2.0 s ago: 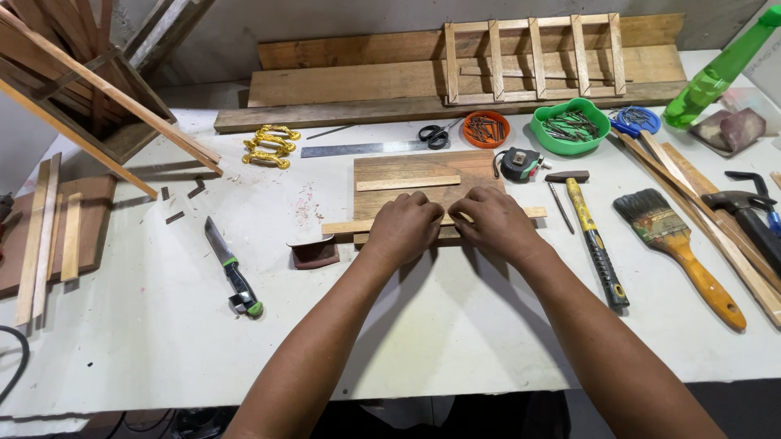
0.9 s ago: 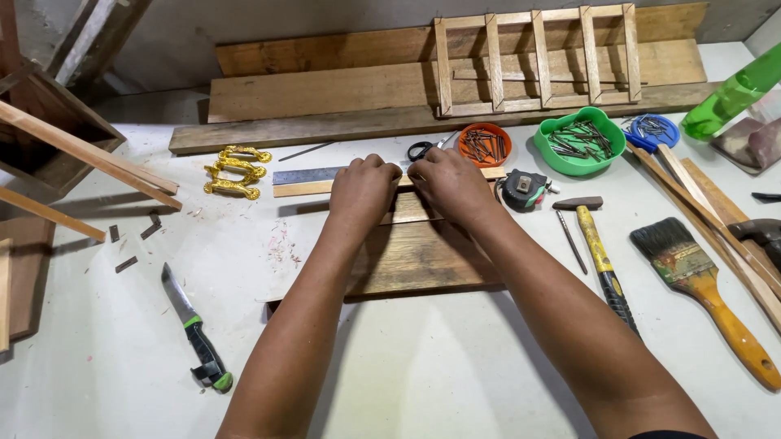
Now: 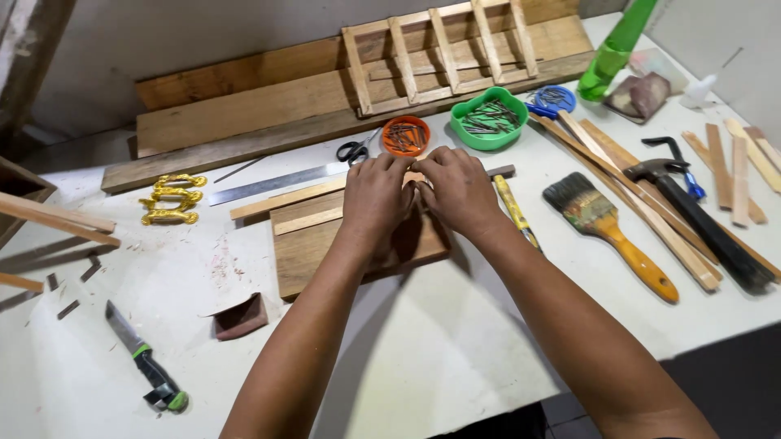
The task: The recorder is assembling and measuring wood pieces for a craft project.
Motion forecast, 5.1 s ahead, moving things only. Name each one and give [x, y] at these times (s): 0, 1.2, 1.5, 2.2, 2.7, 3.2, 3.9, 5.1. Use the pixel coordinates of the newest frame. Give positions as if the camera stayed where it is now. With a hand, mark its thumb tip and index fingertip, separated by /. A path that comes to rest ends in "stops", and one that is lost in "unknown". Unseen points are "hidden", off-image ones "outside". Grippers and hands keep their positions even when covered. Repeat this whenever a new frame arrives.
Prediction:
wide pinkish wood slat: [637, 198] [620, 176] [628, 204] [634, 219] [634, 219] hidden hidden hidden
left hand: [412, 185]/[410, 161] [612, 198]/[598, 174] [610, 193]/[594, 180] [530, 183]/[529, 167] [322, 214]/[312, 201] [32, 348]/[13, 337] outside outside
right hand: [418, 188]/[418, 168] [626, 186]/[626, 176] [628, 192]/[627, 186] [537, 182]/[535, 165] [329, 209]/[323, 197] [38, 338]/[17, 332] outside outside

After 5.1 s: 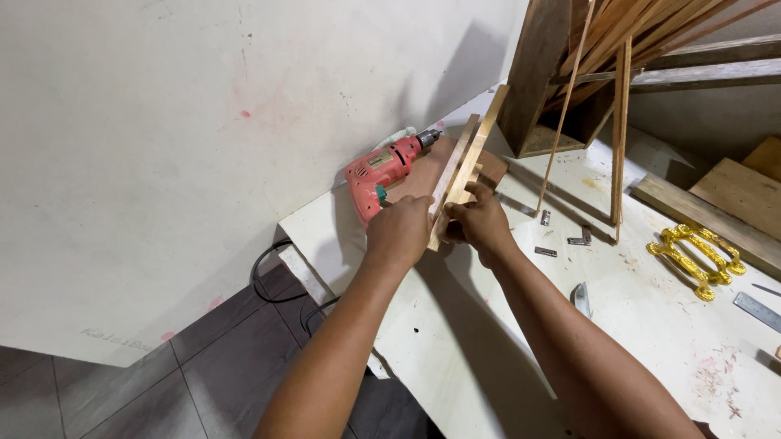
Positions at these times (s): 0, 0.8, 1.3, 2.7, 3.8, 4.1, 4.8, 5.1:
reddish wood strip: hidden hidden hidden outside [617, 109] [615, 115] [632, 138] [685, 191]
whitish thin wood strip: [453, 168] [478, 100] [469, 132] hidden [477, 199] stops
yellowish thin wood strip: [469, 167] [469, 151] [468, 163] hidden [447, 209] stops
left hand: [427, 213]/[430, 201] [448, 227]/[442, 209] [431, 228]/[431, 210] outside [600, 133]/[595, 122] [597, 131]/[595, 122] [618, 142]/[606, 128] [670, 183]/[651, 170]
right hand: [448, 203]/[453, 190] [453, 191]/[450, 185] [452, 203]/[449, 197] outside [596, 149]/[607, 143] [600, 144]/[603, 137] [630, 154]/[611, 151] [675, 203]/[661, 194]

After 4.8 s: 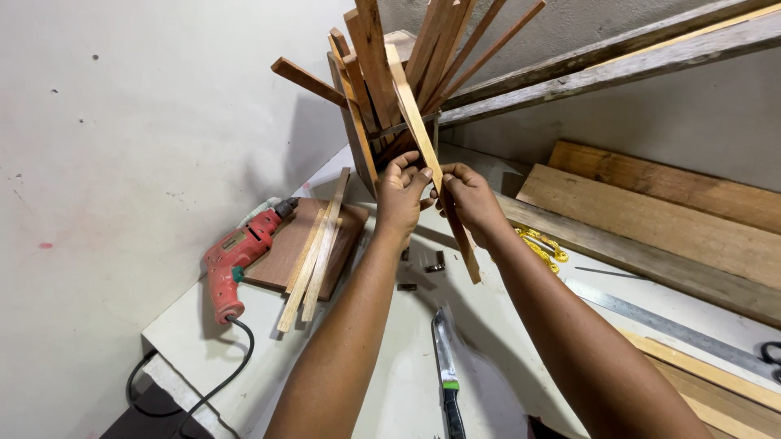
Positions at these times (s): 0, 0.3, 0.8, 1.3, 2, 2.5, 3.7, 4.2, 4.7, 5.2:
reddish wood strip: [432, 165] [467, 201] [605, 315] outside outside outside outside outside outside [709, 428]
folded maroon sandpaper: hidden [559, 433] [559, 433] [559, 433] [559, 433] [559, 433] [574, 417] outside outside outside
left hand: [428, 168]/[420, 159] [463, 197]/[453, 187] [591, 285]/[580, 268] outside outside outside [549, 377]/[551, 369] outside outside [675, 415]/[683, 399]
right hand: [445, 175]/[434, 175] [480, 209]/[470, 204] [625, 309]/[601, 306] outside outside outside outside/[579, 386] outside outside outside/[709, 432]

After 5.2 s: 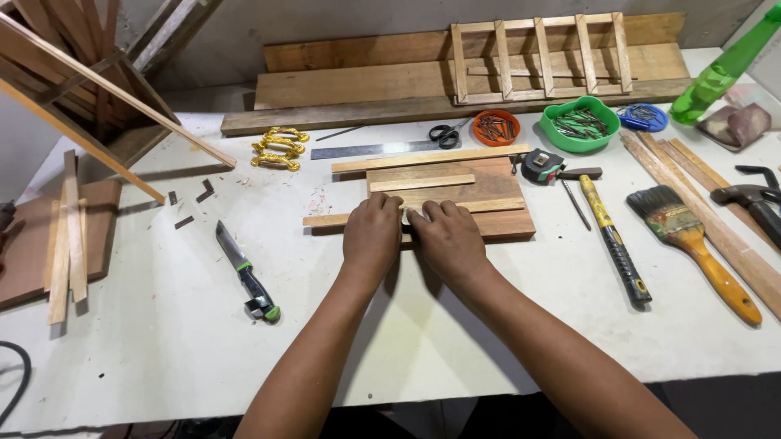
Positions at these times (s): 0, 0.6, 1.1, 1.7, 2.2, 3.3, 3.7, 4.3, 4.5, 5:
folded maroon sandpaper: [408, 221] [485, 204] [443, 212] [429, 215] [488, 206] [420, 213] [491, 203] [429, 219] [489, 205] [414, 218]
left hand: [396, 216]/[397, 203] [440, 245]/[407, 211] [439, 251]/[403, 209] [430, 245]/[408, 210] [433, 253]/[401, 213] [412, 235]/[404, 216] [408, 240]/[399, 210] [405, 239]/[397, 212] [402, 237]/[397, 209] [380, 226]/[380, 201]
right hand: [423, 230]/[411, 212] [492, 218]/[486, 200] [456, 226]/[446, 206] [438, 225]/[430, 208] [497, 216]/[490, 202] [426, 228]/[422, 206] [502, 218]/[490, 202] [438, 230]/[432, 209] [498, 218]/[489, 204] [430, 226]/[419, 210]

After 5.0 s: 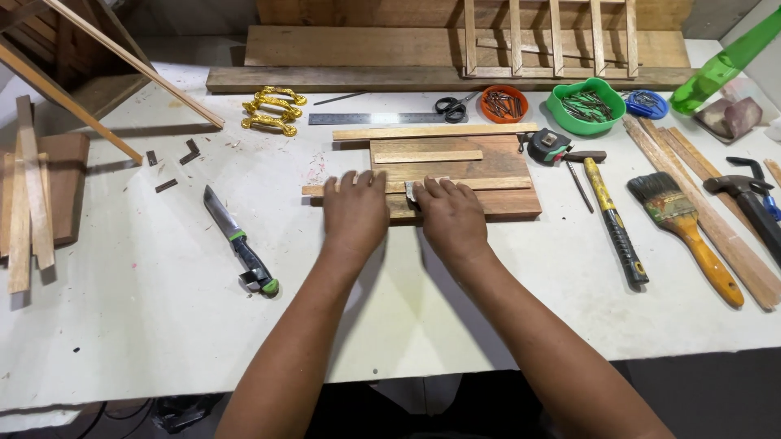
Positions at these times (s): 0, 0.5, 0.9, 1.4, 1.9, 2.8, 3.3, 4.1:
reddish wood strip: [412, 187] [447, 187] [483, 182] [471, 185] [479, 184] stops
folded maroon sandpaper: [414, 193] [447, 190] [440, 190] [486, 185] [413, 193] [418, 193] [442, 188] [450, 189]
left hand: [377, 201]/[378, 174] [404, 199]/[405, 193] [445, 229]/[426, 182] [427, 229]/[402, 190] [405, 217]/[400, 188] [393, 216]/[388, 192] [386, 216]/[387, 188] [386, 212]/[390, 187]
right hand: [430, 202]/[418, 184] [459, 201]/[449, 184] [451, 200]/[443, 181] [499, 195]/[489, 180] [420, 209]/[418, 184] [434, 201]/[424, 187] [447, 196]/[444, 182] [461, 198]/[453, 185]

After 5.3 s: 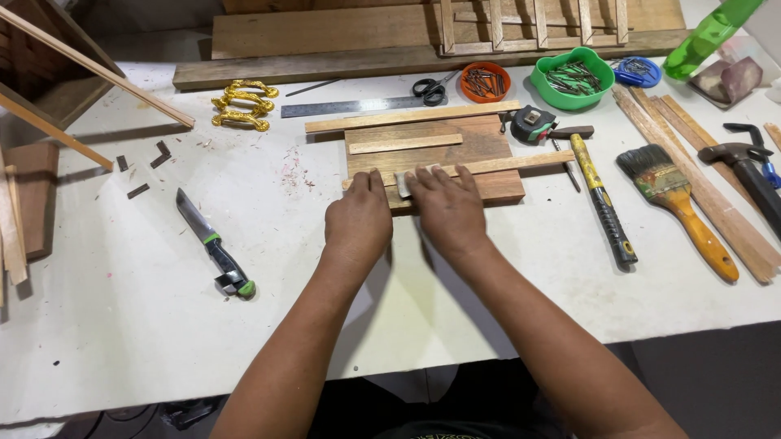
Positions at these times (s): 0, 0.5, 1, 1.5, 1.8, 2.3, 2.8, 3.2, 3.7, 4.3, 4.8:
folded maroon sandpaper: [405, 184] [416, 185] [403, 181] [390, 181] [353, 185] [419, 176] [390, 184] [411, 178] [395, 178] [372, 179] [414, 175]
left hand: [371, 209]/[366, 172] [377, 204]/[374, 165] [394, 217]/[378, 175] [451, 222]/[404, 170] [423, 218]/[366, 174] [473, 227]/[433, 170] [452, 217]/[406, 172] [470, 219]/[426, 169] [454, 217]/[412, 169] [421, 218]/[387, 172] [450, 190]/[435, 169]
right hand: [426, 192]/[406, 176] [429, 192]/[420, 174] [451, 176]/[445, 164] [457, 182]/[449, 167] [459, 184]/[451, 168] [472, 184]/[463, 140] [463, 181]/[456, 156] [461, 176]/[455, 151] [467, 179]/[459, 154] [468, 175]/[459, 157] [474, 169]/[475, 158]

